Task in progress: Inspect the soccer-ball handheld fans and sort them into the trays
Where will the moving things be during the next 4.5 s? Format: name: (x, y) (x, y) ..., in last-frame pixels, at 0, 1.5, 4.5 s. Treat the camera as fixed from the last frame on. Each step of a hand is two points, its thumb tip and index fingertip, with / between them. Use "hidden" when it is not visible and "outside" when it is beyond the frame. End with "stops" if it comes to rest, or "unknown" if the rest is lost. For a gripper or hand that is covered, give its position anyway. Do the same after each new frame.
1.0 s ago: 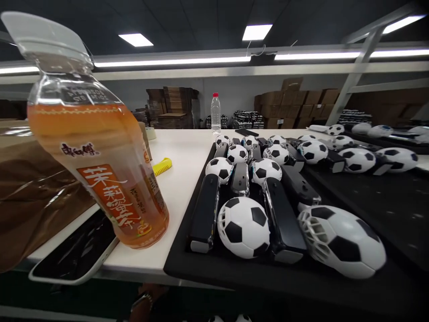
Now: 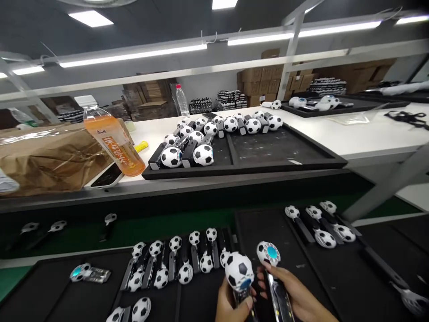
soccer-ball handheld fan: (242, 288) outside hidden
soccer-ball handheld fan: (276, 280) outside (384, 285)
left hand: (253, 302)/(246, 277) outside/(299, 320) outside
right hand: (262, 262)/(259, 270) (324, 320)/(313, 318) unknown

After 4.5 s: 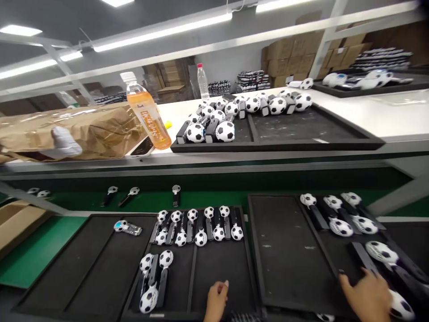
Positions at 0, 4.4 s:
left hand: (229, 281)/(229, 290) (182, 273)/(182, 273)

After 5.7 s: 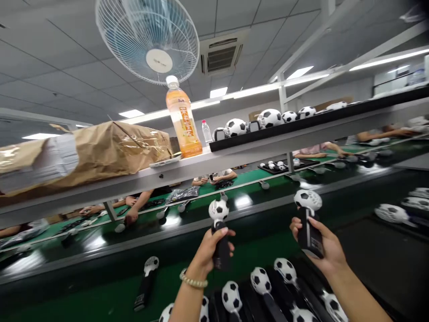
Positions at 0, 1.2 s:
soccer-ball handheld fan: (220, 233) (272, 229)
soccer-ball handheld fan: (309, 222) (292, 227)
left hand: (229, 228)/(231, 233) (269, 233)/(279, 233)
right hand: (305, 219)/(298, 210) (300, 232)/(290, 233)

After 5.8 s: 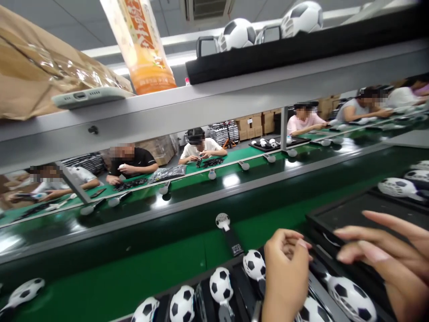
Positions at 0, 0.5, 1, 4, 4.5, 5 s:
soccer-ball handheld fan: (229, 233) (229, 233) (246, 224) (318, 243) (314, 242) (307, 235)
left hand: (302, 242)/(304, 241) (275, 221)/(259, 211) (260, 216)/(261, 222) unknown

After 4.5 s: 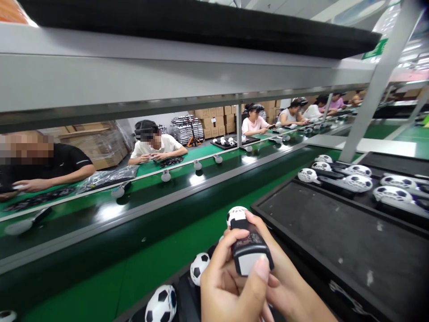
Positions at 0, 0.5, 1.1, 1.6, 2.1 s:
soccer-ball handheld fan: (246, 240) (240, 233) (301, 202) (290, 200) (288, 201)
left hand: (270, 251)/(248, 234) (258, 240)/(237, 229) (193, 275)/(199, 237) (203, 321)/(188, 252) outside/(196, 260)
right hand: (249, 212)/(252, 254) (243, 215)/(240, 254) (277, 201)/(287, 197) (264, 210)/(280, 198) (265, 209)/(277, 199)

